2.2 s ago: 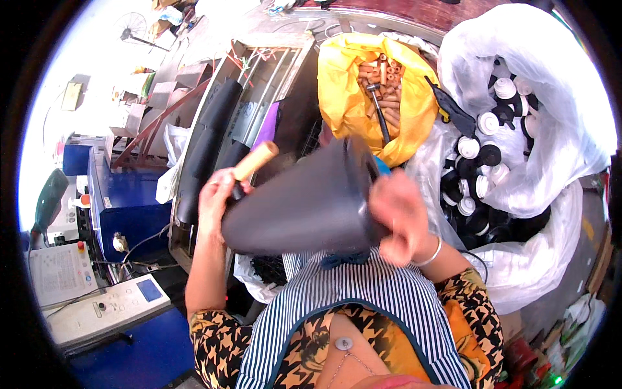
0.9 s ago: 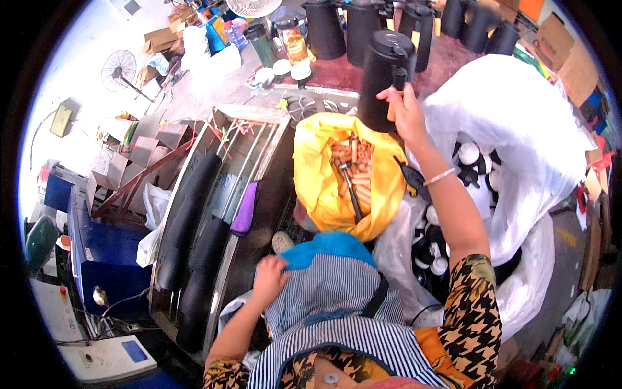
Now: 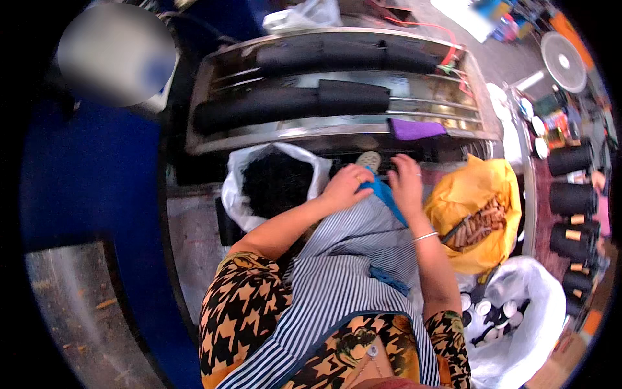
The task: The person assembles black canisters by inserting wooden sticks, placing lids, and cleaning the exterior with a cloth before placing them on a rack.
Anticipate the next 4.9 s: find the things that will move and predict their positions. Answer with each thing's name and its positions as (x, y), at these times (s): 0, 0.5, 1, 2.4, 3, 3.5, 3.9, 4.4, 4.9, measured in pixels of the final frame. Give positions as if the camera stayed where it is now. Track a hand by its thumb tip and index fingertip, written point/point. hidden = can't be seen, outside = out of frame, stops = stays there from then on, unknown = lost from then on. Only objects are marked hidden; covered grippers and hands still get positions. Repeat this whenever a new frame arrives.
black canister body: (227, 224) (229, 216) (227, 209) (258, 194) (248, 165) (242, 121) (221, 68) (235, 65) (237, 64)
left hand: (366, 190)/(367, 181) (223, 206)/(220, 203) (236, 203)/(235, 202) (243, 172)/(254, 176) (223, 162)/(248, 158) (206, 140)/(215, 136) (204, 72)/(194, 81) (222, 59)/(206, 60) (243, 79)/(239, 66)
right hand: (394, 175)/(399, 163) (329, 190)/(331, 186) (330, 188)/(328, 184) (280, 225)/(262, 201) (283, 189)/(279, 158) (331, 214)/(333, 203) (331, 207)/(334, 204) (324, 206)/(326, 200) (322, 206)/(324, 199)

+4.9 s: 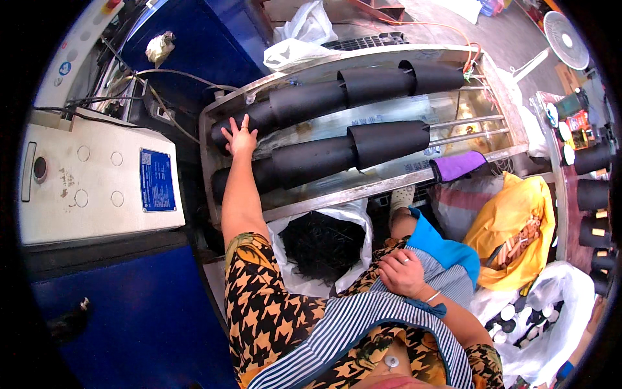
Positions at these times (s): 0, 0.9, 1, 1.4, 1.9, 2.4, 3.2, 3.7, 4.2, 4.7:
black canister body: (248, 124) (342, 213) stops
black canister body: (389, 142) (383, 134) (383, 136) (389, 170) (379, 168) (375, 169) (384, 175) (384, 176) (382, 174) (371, 167)
left hand: (255, 131)/(246, 117) (398, 118)/(400, 105) (394, 115)/(397, 98) (368, 138)/(374, 110) (377, 117)/(354, 92) (386, 122)/(366, 106) (397, 127)/(376, 113) (398, 125)/(377, 113) (395, 123)/(373, 111) (383, 114)/(364, 100)
right hand: (382, 271)/(383, 265) (388, 269)/(393, 267) (388, 270)/(393, 267) (382, 268)/(387, 264) (474, 251)/(476, 245) (409, 259)/(411, 250) unknown

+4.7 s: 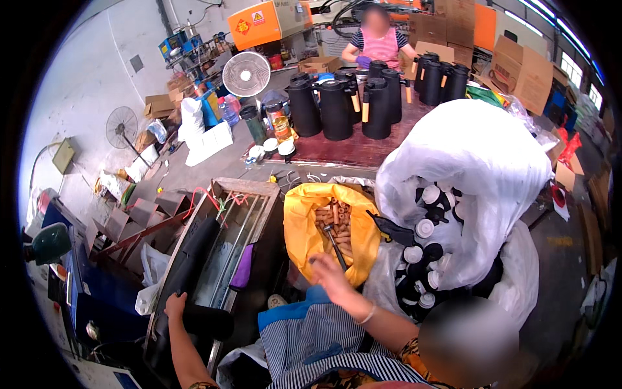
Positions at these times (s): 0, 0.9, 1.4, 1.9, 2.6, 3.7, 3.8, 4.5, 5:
right hand: (316, 266)/(311, 261) (302, 296)/(295, 294) stops

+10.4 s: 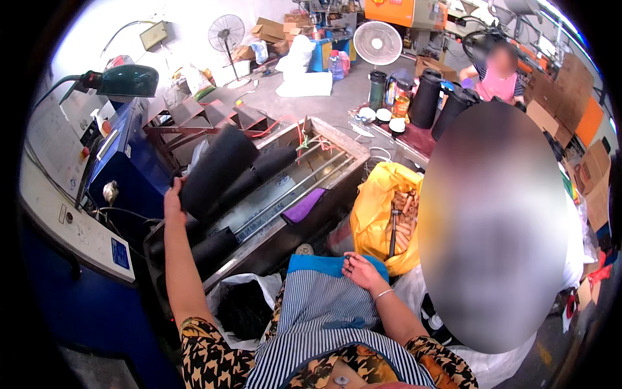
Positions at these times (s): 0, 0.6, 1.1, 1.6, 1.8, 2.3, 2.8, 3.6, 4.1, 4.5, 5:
black canister body: (218, 171) (268, 213) (312, 234) (331, 235) (332, 235) (204, 194) (295, 226) (321, 241) (357, 269) (356, 260) (338, 268)
wooden handle stick: hidden hidden hidden hidden hidden hidden hidden (397, 223) (358, 263) (357, 270) (356, 268)
left hand: (180, 177)/(186, 181) (231, 208)/(231, 202) (276, 229)/(276, 221) (297, 231)/(294, 223) (300, 231)/(296, 223) (210, 202)/(199, 197) (251, 229)/(247, 216) (294, 252)/(288, 240) (339, 276)/(334, 261) (340, 283)/(334, 269) (330, 278)/(319, 252)
right hand: (352, 259)/(346, 254) (518, 331)/(516, 332) (444, 262)/(446, 259) (453, 242)/(456, 240) (448, 242)/(453, 240) (395, 247)/(403, 236) (401, 227)/(406, 223) (395, 229)/(399, 222) (362, 271)/(361, 251) (356, 280)/(355, 264) (347, 274)/(353, 263)

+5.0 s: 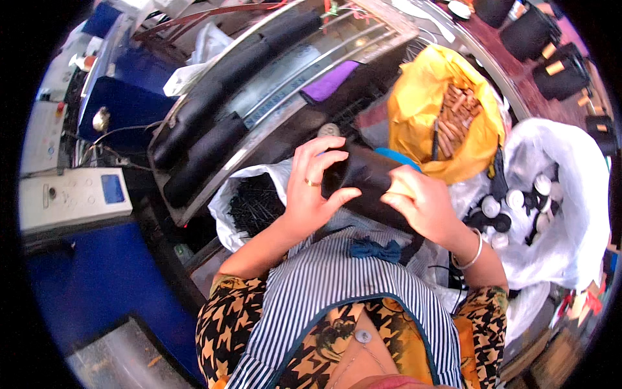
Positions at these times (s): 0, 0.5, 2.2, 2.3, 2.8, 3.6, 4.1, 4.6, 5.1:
black canister body: (374, 185) (369, 198) (323, 145) (318, 153) (344, 170) (379, 170) (395, 181) (364, 97) (368, 116)
wooden handle stick: (398, 190) (362, 173) (279, 131) (273, 139) (306, 153) (339, 130) (368, 183) (317, 117) (332, 138)
round black base cap: hidden hidden (437, 185) (416, 180) (415, 154) (456, 173) (450, 175) hidden hidden
left hand: (361, 196)/(349, 161) (327, 170)/(335, 157) (264, 152)/(259, 142) (258, 160)/(252, 149) (288, 170)/(280, 157) (314, 144)/(302, 135) (343, 201)/(342, 182) (317, 139)/(321, 137) (352, 136)/(352, 136)
right hand: (384, 197)/(394, 179) (393, 202)/(405, 186) (450, 187)/(459, 177) (420, 179)/(431, 165) (423, 173)/(427, 152) (460, 187)/(447, 155) (457, 171)/(436, 148) (495, 225)/(510, 213) (487, 201)/(498, 177)

